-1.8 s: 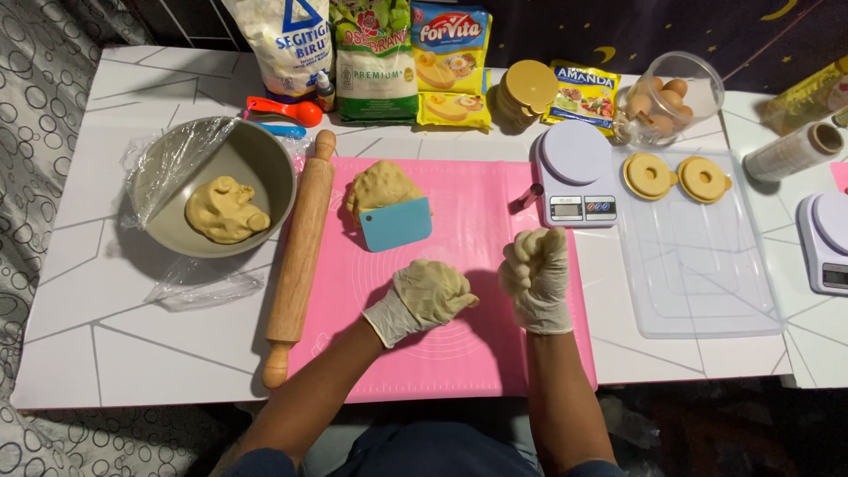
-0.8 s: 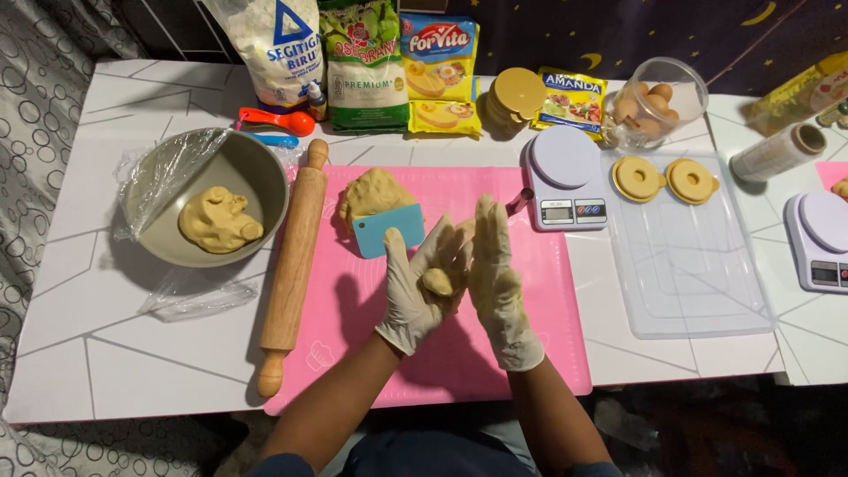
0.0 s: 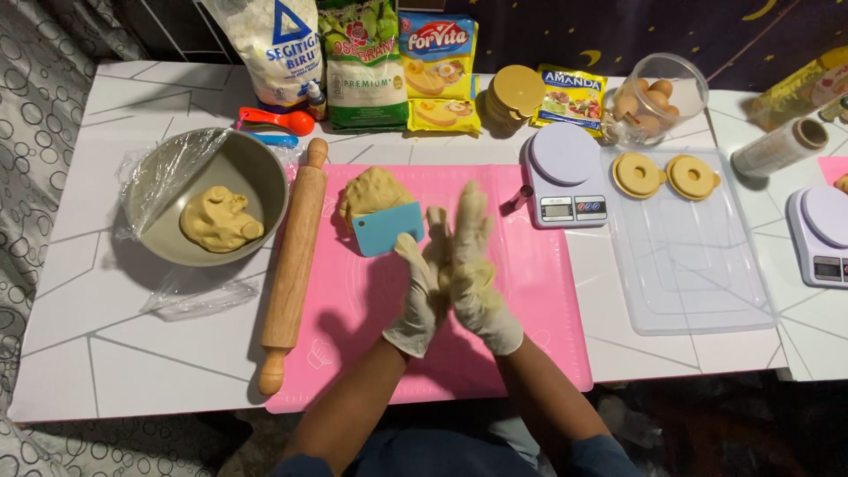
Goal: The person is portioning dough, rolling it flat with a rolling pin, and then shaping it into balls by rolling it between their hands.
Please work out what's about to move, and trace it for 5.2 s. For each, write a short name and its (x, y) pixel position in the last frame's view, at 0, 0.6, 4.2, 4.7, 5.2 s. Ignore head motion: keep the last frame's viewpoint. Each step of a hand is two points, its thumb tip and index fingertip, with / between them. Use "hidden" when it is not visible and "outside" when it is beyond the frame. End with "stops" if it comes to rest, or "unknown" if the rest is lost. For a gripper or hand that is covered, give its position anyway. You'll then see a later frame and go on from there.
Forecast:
left hand: (415, 244)/(439, 213) (401, 245)/(437, 208) (381, 227)/(422, 208) (396, 229)/(436, 208) (382, 228)/(427, 200)
right hand: (481, 232)/(474, 195) (432, 274)/(472, 215) (429, 310)/(446, 239) (490, 276)/(463, 224) (438, 294)/(446, 239)

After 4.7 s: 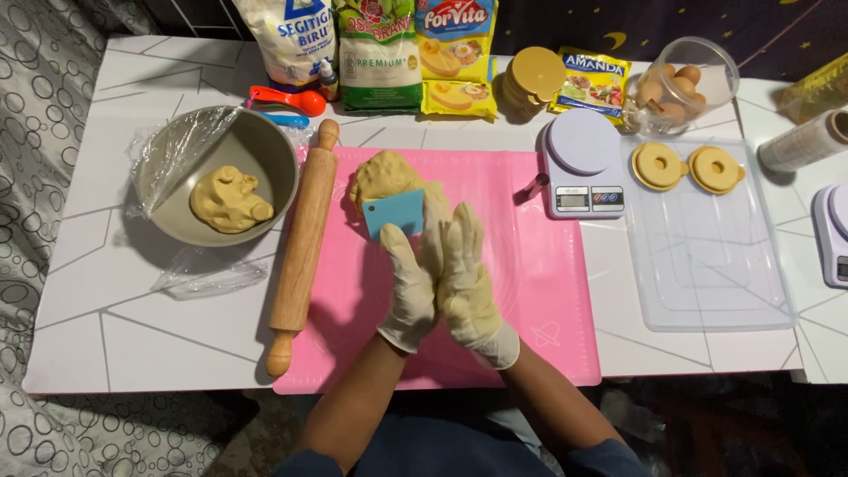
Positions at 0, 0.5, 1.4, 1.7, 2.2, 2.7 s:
right hand: (496, 267)/(469, 213) (442, 284)/(451, 227) (444, 280)/(458, 214) (452, 274)/(464, 212) (449, 273)/(461, 215) (440, 286)/(453, 230)

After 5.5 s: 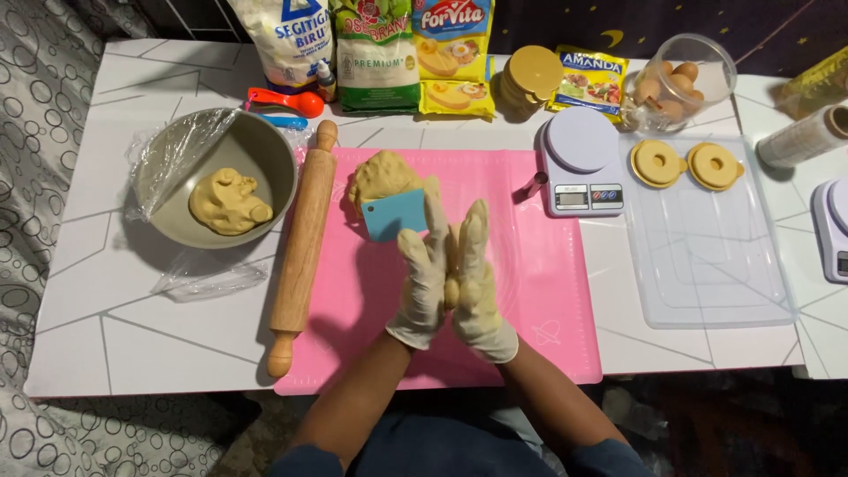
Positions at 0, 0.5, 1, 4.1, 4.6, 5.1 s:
right hand: (467, 232)/(473, 199) (458, 256)/(458, 203) (448, 264)/(479, 190) (447, 257)/(476, 198) (434, 278)/(462, 214) (466, 259)/(478, 204)

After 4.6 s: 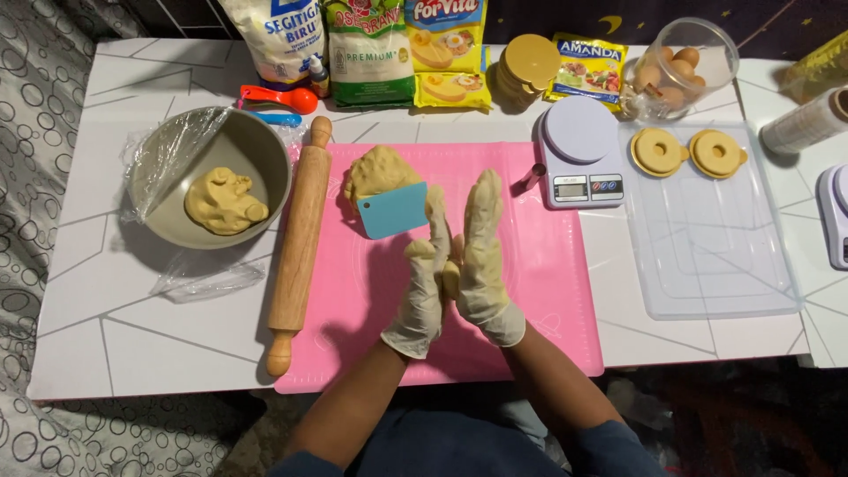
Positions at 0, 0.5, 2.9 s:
left hand: (423, 235)/(448, 200) (414, 238)/(447, 201) (460, 252)/(460, 214)
right hand: (435, 274)/(462, 210) (467, 256)/(478, 199) (455, 278)/(468, 213)

